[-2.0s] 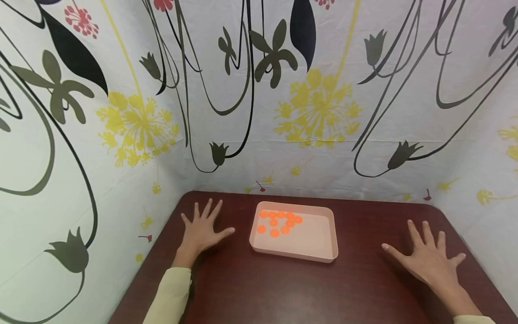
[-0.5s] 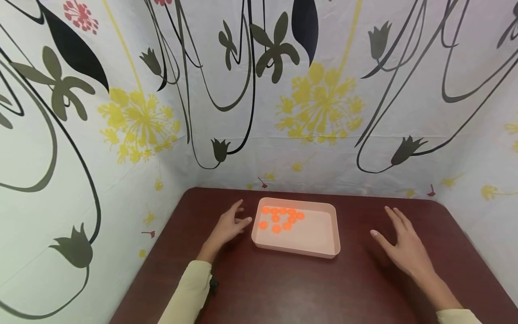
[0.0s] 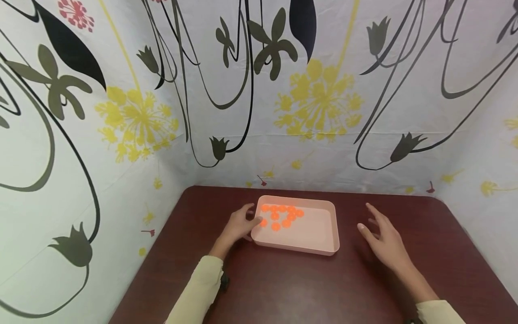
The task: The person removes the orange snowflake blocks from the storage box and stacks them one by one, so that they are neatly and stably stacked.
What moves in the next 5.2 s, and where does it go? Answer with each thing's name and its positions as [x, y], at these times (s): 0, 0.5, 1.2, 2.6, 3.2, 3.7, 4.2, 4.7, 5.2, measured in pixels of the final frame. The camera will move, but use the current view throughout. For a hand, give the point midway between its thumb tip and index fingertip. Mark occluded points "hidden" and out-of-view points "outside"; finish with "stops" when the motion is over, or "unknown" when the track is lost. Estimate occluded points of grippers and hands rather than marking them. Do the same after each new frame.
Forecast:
pink plastic tray: [295, 225] [296, 224] [297, 222] [298, 216] stops
orange snowflake block: [299, 213] [299, 213] [299, 213] [299, 213] [299, 213] [299, 213] [299, 213] [299, 213] [298, 202]
right hand: [368, 215] [360, 216] [357, 216] [335, 206] [324, 204] [311, 200] [307, 203] stops

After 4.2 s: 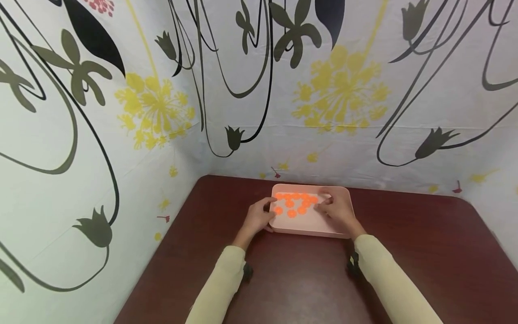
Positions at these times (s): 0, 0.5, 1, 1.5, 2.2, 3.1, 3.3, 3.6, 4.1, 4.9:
orange snowflake block: [313, 200] [313, 200] [316, 199] [317, 200] [317, 200] [330, 193] [343, 193] [360, 195] [373, 208] [373, 211]
right hand: [323, 198] [320, 199] [320, 200] [320, 201] [320, 202] [333, 193] [347, 193] [365, 197] [379, 208] [378, 212]

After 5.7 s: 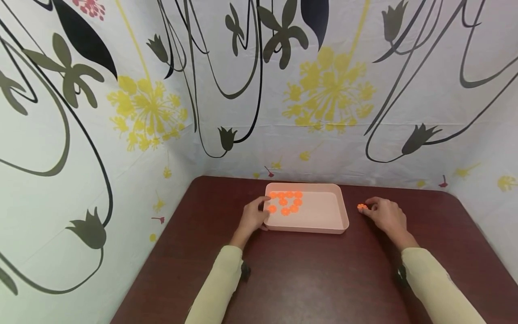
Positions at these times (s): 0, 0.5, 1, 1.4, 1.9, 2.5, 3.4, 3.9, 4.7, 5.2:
right hand: [368, 206] [353, 196] [322, 191] [312, 192] [306, 197] [303, 202] stops

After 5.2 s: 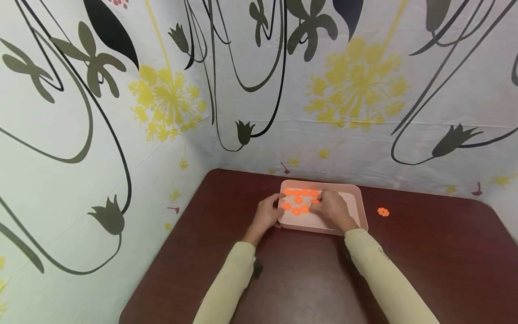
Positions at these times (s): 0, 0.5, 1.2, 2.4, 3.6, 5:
orange snowflake block: [315, 200] [315, 199] [338, 194] [391, 207] [384, 211] hidden
right hand: [320, 205] [320, 203] [343, 197] [397, 211] [391, 216] [352, 197]

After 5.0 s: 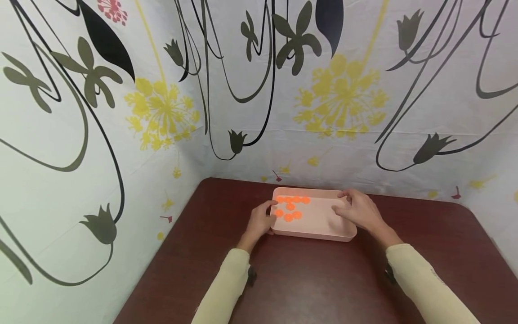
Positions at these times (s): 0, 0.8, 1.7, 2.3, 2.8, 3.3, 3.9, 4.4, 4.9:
orange snowflake block: [297, 215] [297, 215] [297, 215] [297, 215] [298, 216] [299, 215] [314, 206] [345, 201] [372, 204]
right hand: [340, 202] [308, 214] [301, 216] [301, 217] [304, 219] [304, 218] [318, 209] [351, 204] [378, 209]

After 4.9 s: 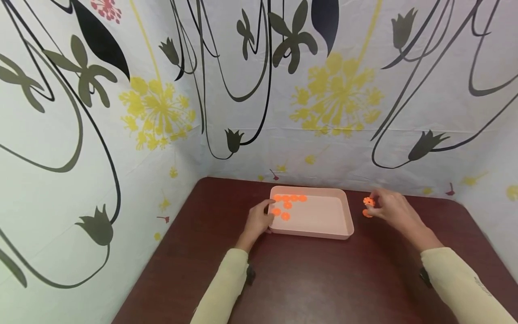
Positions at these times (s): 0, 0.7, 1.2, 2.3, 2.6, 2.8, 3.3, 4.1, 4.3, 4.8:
right hand: [374, 206] [375, 212] [375, 214] [373, 212] [361, 204] [353, 201] [329, 196] [311, 197] [309, 198] [306, 199]

